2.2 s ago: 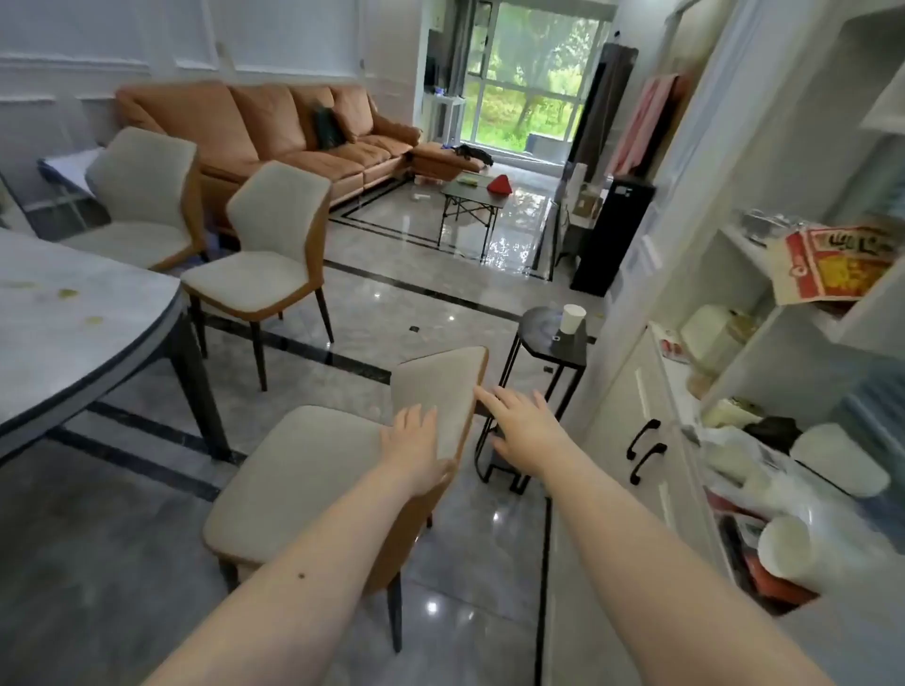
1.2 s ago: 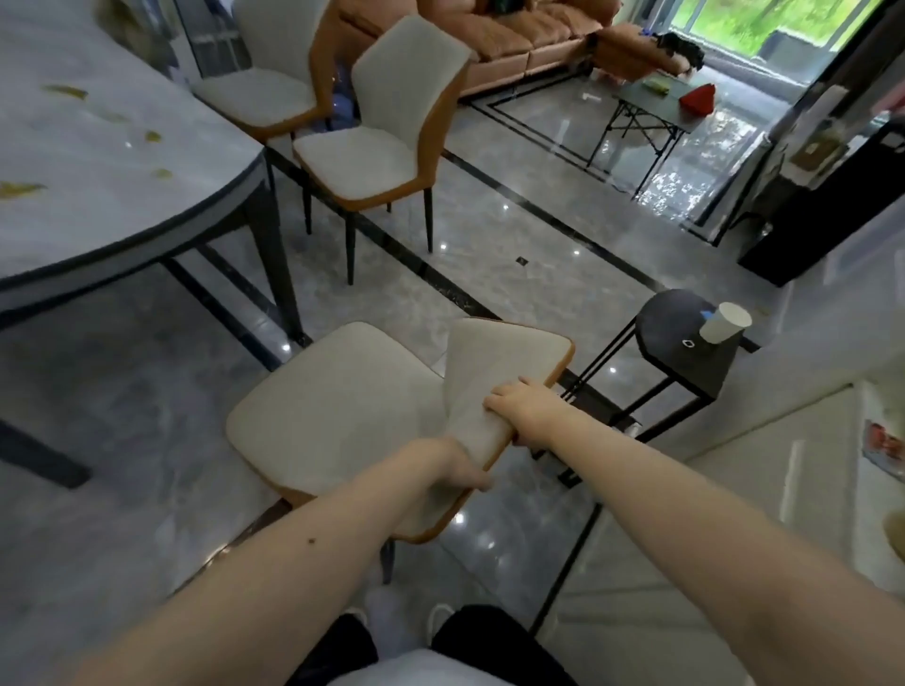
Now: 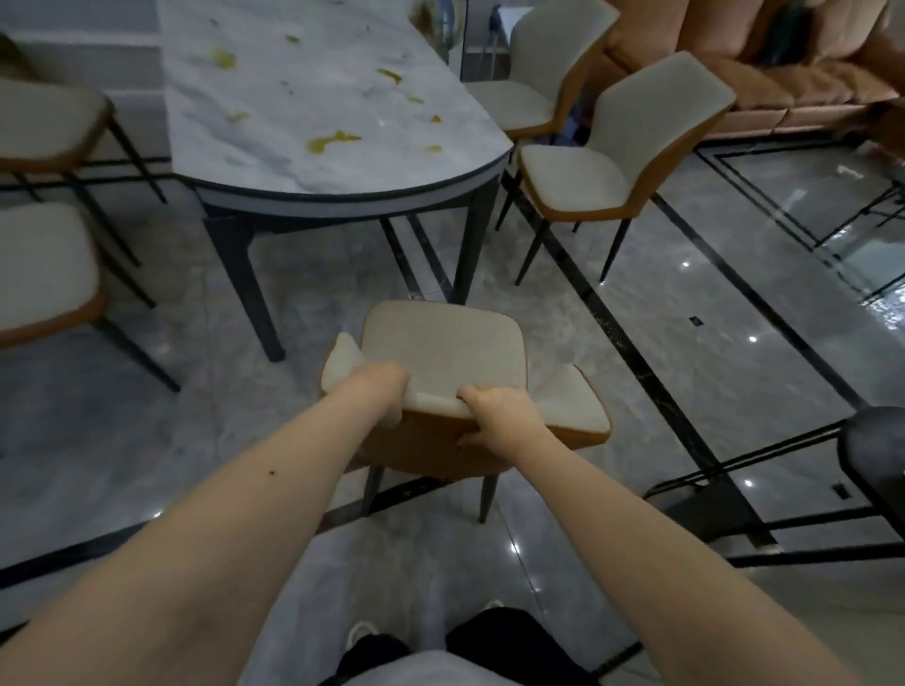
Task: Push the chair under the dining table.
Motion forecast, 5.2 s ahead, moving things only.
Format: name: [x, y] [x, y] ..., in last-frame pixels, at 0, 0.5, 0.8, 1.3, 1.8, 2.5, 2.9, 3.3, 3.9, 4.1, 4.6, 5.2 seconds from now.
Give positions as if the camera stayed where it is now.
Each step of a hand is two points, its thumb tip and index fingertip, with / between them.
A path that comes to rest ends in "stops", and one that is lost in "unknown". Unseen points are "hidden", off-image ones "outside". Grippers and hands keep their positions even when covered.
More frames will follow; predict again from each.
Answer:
cream and orange dining chair: [450, 392] [448, 383] [440, 359] [430, 322] [400, 299] [385, 297] [410, 290] stops
cream and orange dining chair: [615, 156] [615, 156] [615, 156] [615, 156] [615, 156] [615, 156] [615, 156] [615, 156] [615, 156] [615, 156] [627, 140] [626, 144]
left hand: [397, 416]/[398, 396] [389, 396]/[391, 381] [394, 356]/[389, 355] [412, 312]/[408, 304] [372, 264]/[367, 253] [494, 241]/[478, 222] [636, 223]/[625, 219] [704, 189]/[693, 185] [767, 139]/[754, 136] [769, 120]/[762, 118] [743, 81]/[725, 82] [731, 86]/[701, 96]
right hand: [458, 434]/[459, 397] [473, 415]/[472, 387] [474, 380]/[470, 356] [481, 310]/[473, 294] [437, 256]/[430, 240] [519, 246]/[506, 217] [670, 224]/[663, 197] [735, 195]/[730, 178] [784, 151]/[784, 137] [793, 133]/[791, 120] [754, 89]/[745, 75] [704, 81]/[689, 80]

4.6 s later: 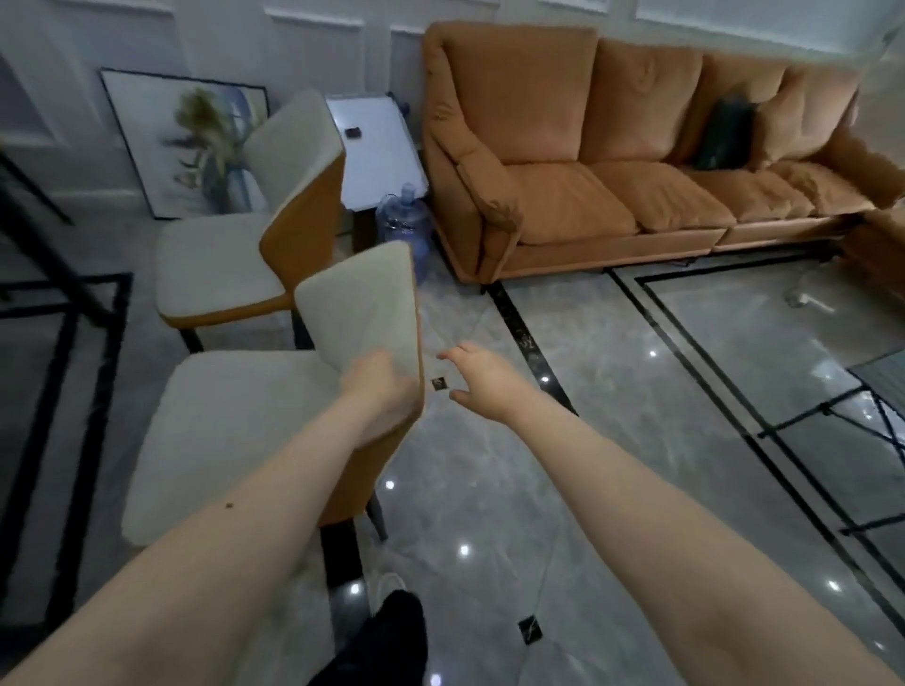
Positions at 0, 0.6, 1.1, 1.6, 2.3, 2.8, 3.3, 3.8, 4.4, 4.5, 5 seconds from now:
cream and orange dining chair: [290, 403] [315, 399] [304, 401] [310, 408] [250, 399] [168, 406] [61, 412] [53, 409] [83, 381] stops
left hand: [415, 377]/[389, 366] [429, 356]/[390, 357] [423, 349]/[392, 353] [405, 352]/[382, 348] [338, 323]/[309, 326] [227, 327]/[200, 328] [74, 340]/[30, 340] [101, 296]/[62, 284] [308, 137]/[289, 132] [320, 121]/[303, 119] [339, 124]/[316, 131]
right hand: [449, 392]/[440, 349] [406, 319]/[380, 313] [409, 333]/[378, 327] [411, 322]/[383, 318] [341, 303]/[308, 298] [236, 305]/[200, 298] [95, 312]/[50, 304] [144, 249]/[79, 240] [325, 131]/[296, 117] [335, 121]/[309, 109] [330, 120]/[306, 115]

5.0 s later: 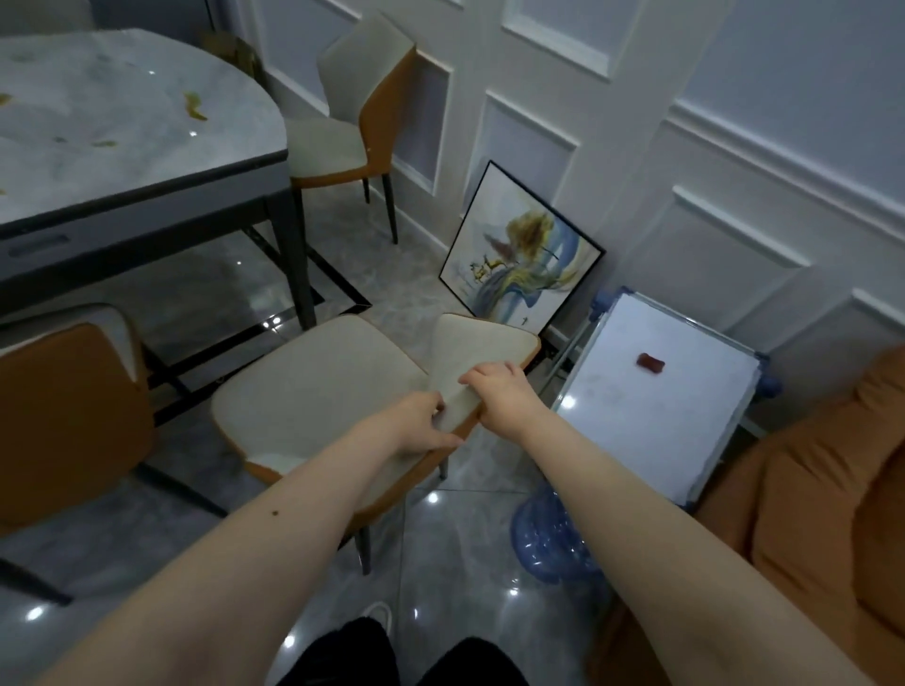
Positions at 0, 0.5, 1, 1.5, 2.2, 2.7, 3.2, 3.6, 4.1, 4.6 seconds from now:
cream and orange dining chair: [368, 410] [369, 412] [363, 416] [317, 382] [272, 331] [261, 318] [261, 317] [239, 321] [249, 343] [249, 343]
left hand: [463, 439]/[442, 407] [447, 448]/[421, 424] [424, 440]/[396, 425] [329, 392]/[305, 378] [262, 300]/[242, 288] [252, 278]/[230, 266] [249, 285]/[238, 268] [356, 210]/[346, 203] [434, 152]/[428, 149] [400, 99]/[395, 98]
right hand: [479, 409]/[458, 376] [487, 404]/[456, 383] [470, 390]/[447, 384] [388, 349]/[362, 342] [317, 267]/[295, 266] [305, 249]/[282, 247] [313, 252]/[291, 231] [385, 217]/[364, 189] [457, 161]/[444, 137] [424, 106]/[412, 89]

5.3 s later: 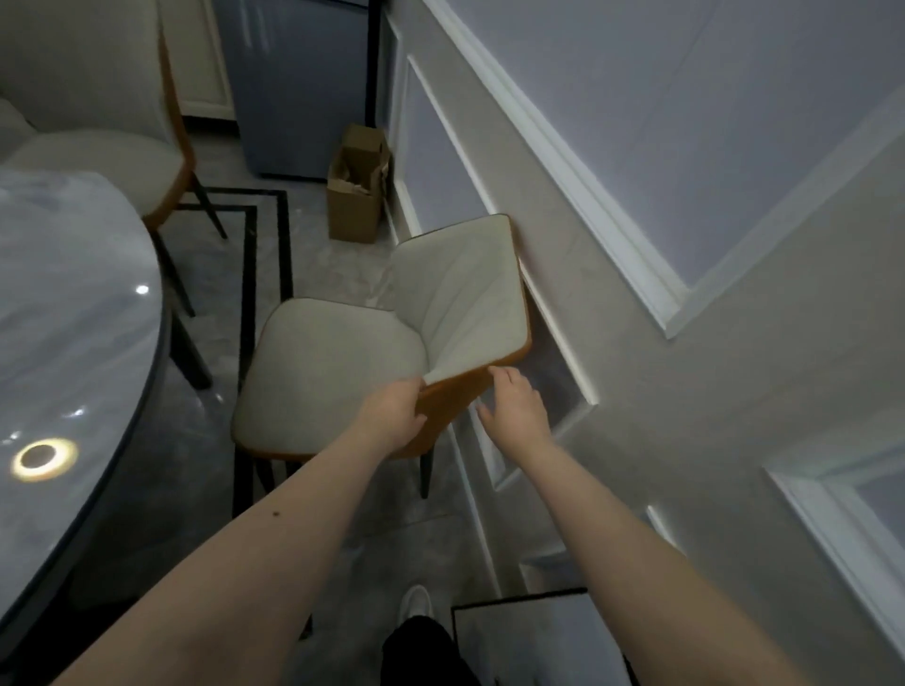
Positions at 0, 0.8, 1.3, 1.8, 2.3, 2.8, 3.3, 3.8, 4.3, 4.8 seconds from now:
cream and orange dining chair: [396, 347] [413, 347] [381, 388] [319, 408] [301, 395] [297, 388] [299, 392] [292, 393] stops
left hand: [426, 413]/[422, 385] [455, 385]/[447, 371] [381, 461]/[378, 442] [291, 511]/[290, 494] [285, 480]/[283, 463] [326, 481]/[302, 452] [399, 301]/[369, 287] [370, 228]/[357, 226] [313, 204]/[300, 207] [249, 192]/[236, 196]
right hand: [477, 398]/[490, 364] [486, 350]/[526, 311] [419, 421]/[481, 374] [325, 461]/[384, 394] [314, 423]/[362, 353] [348, 379]/[380, 328] [418, 312]/[422, 290] [404, 245]/[403, 228] [341, 205]/[339, 196] [265, 185]/[252, 180]

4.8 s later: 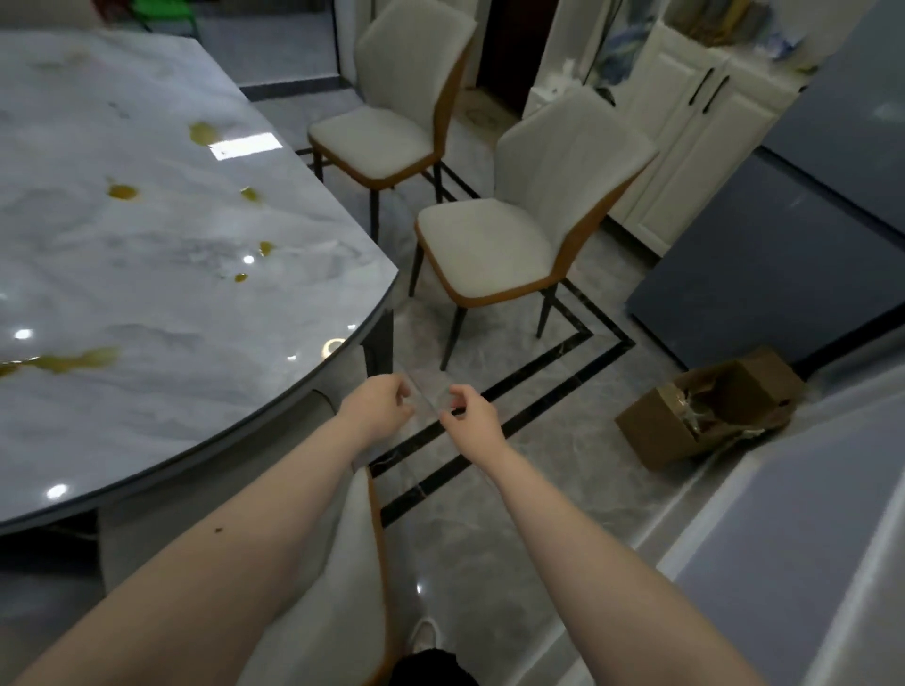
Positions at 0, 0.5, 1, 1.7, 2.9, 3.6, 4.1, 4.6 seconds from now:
cream and orange dining chair: [523, 219] [523, 219] [523, 219] [523, 219] [526, 210] [532, 216] [531, 213] [509, 206]
left hand: [415, 402]/[408, 390] [428, 368]/[421, 359] [507, 319]/[498, 314] [652, 210]/[643, 207] [626, 124]/[601, 123] [629, 120]/[590, 136] [614, 133]/[602, 139] [588, 118]/[584, 130]
right hand: [440, 408]/[451, 386] [460, 379]/[468, 360] [536, 325]/[539, 314] [676, 217]/[675, 211] [639, 106]/[626, 98] [605, 122]/[589, 121] [609, 123]/[593, 123] [578, 115]/[563, 117]

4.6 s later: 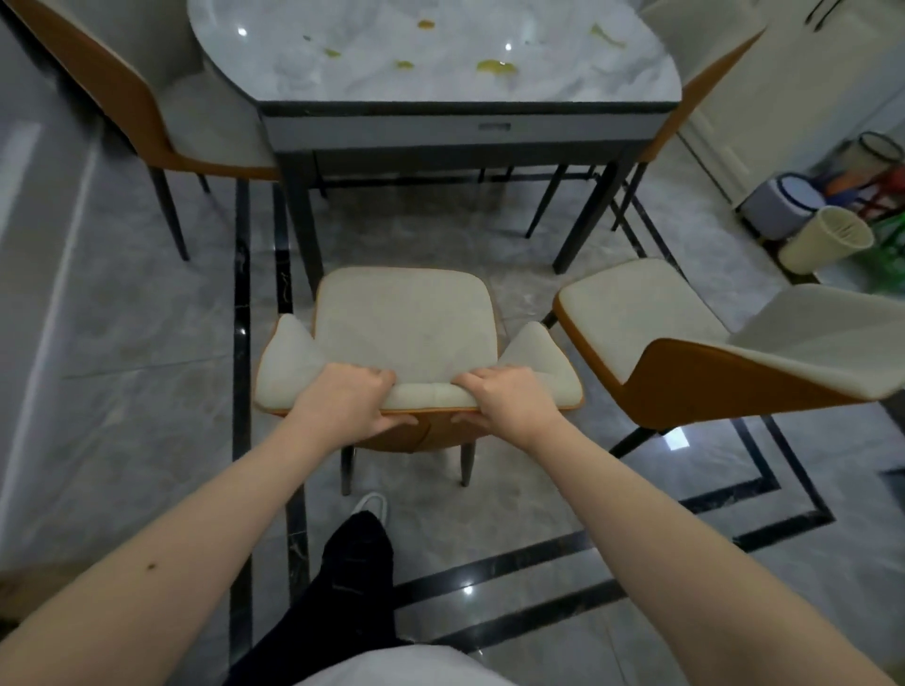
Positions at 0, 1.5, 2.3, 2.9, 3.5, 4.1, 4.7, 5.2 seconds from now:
cream and orange dining chair: [410, 368] [411, 207] [576, 249] stops
cream and orange dining chair: [700, 354] [700, 354] [700, 354] [696, 342] [688, 347] [667, 337] [616, 279] [581, 249]
left hand: [419, 415]/[386, 389] [469, 192]/[469, 168] [882, 369]/[892, 342] outside/[882, 357] [872, 382]/[844, 364] [843, 357]/[823, 338] [738, 264]/[720, 250] [667, 217]/[654, 201]
right hand: [449, 414]/[453, 382] [509, 207]/[502, 172] outside outside outside/[894, 336] [884, 336]/[861, 322] [783, 247]/[764, 233] [713, 207]/[704, 193]

